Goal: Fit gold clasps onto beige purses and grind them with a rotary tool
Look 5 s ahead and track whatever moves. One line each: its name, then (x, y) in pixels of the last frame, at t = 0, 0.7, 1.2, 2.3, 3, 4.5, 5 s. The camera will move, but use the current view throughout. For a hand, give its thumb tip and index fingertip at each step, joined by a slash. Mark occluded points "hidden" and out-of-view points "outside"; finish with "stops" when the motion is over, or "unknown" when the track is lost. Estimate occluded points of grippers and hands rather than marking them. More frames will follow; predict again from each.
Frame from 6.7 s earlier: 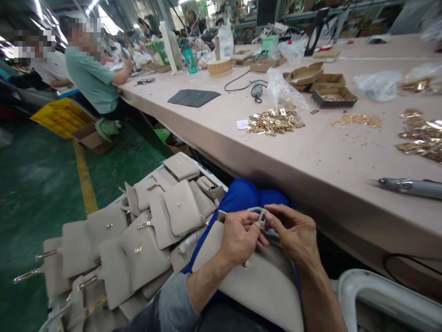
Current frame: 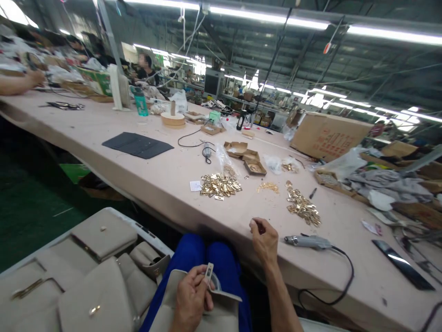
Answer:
beige purse: (211, 312) (208, 309) (211, 308) outside outside outside outside
gold clasp plate: hidden hidden hidden (231, 239) (209, 270) stops
right hand: (252, 222)/(251, 221) (236, 192)/(235, 193) (239, 193)/(237, 193) (231, 235)/(233, 228) (211, 261)/(211, 259) (211, 263)/(212, 259) (213, 266)/(210, 262)

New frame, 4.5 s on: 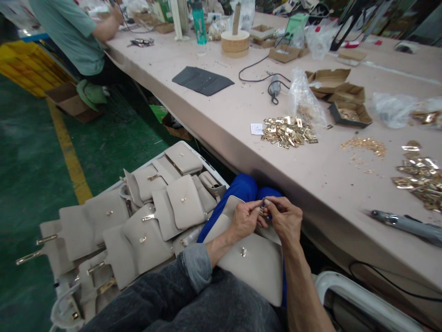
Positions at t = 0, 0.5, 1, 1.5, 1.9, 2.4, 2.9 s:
beige purse: (249, 258) (249, 258) (248, 258) (248, 259) (249, 257) (263, 239) (261, 234)
right hand: (267, 200)/(267, 198) (268, 204)/(265, 199) (266, 201)/(266, 200) (265, 200)/(265, 200) (271, 199)/(268, 200) (425, 215)/outside unknown

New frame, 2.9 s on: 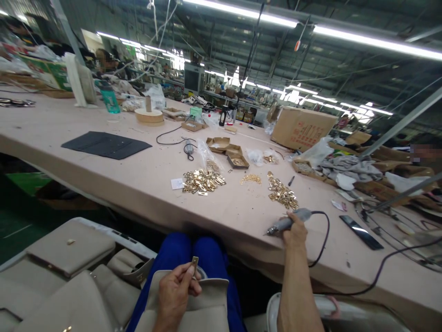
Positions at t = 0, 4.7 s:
beige purse: (195, 310) (208, 284)
gold clasp plate: (195, 265) (201, 257)
left hand: (195, 267)/(197, 268) (203, 258)/(202, 262)

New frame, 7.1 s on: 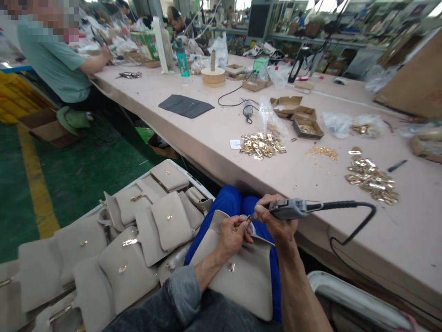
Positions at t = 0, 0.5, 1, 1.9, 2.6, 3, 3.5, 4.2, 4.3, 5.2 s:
beige purse: (236, 272) (246, 250) (254, 239) (256, 237) (252, 236) (252, 238) (249, 241) stops
gray corded rotary tool: (283, 209) (283, 214) (396, 205) (342, 183) (334, 169) (313, 176) (335, 190) (386, 202) (383, 202) (377, 199)
left hand: (251, 222)/(251, 228) (254, 223)/(252, 230) (254, 223)/(250, 215) stops
right hand: (255, 208)/(258, 210) (258, 215)/(263, 213) (386, 189)/(390, 190) (342, 173)/(342, 174) (335, 160)/(339, 162) (314, 167)/(319, 166) (333, 179)/(338, 179) (392, 188)/(397, 193) (388, 189)/(394, 193) (383, 186)/(387, 196)

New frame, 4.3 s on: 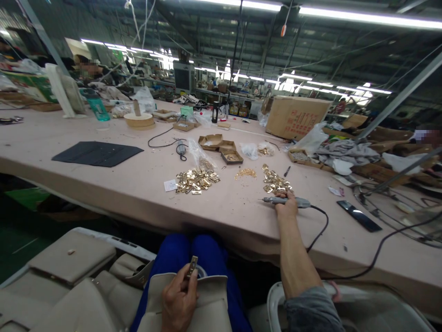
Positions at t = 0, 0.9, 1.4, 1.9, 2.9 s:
beige purse: (199, 306) (201, 302) (200, 302) (201, 304) outside
gray corded rotary tool: (287, 201) (284, 200) (285, 202) (285, 202) (226, 255)
left hand: (197, 274)/(195, 264) (198, 272)/(195, 263) (199, 272)/(195, 263) (198, 272)/(196, 263) (193, 271)/(195, 277)
right hand: (286, 191)/(289, 193) (283, 190)/(287, 196) (283, 191)/(288, 197) (285, 191)/(288, 197) (214, 240)/(217, 241)

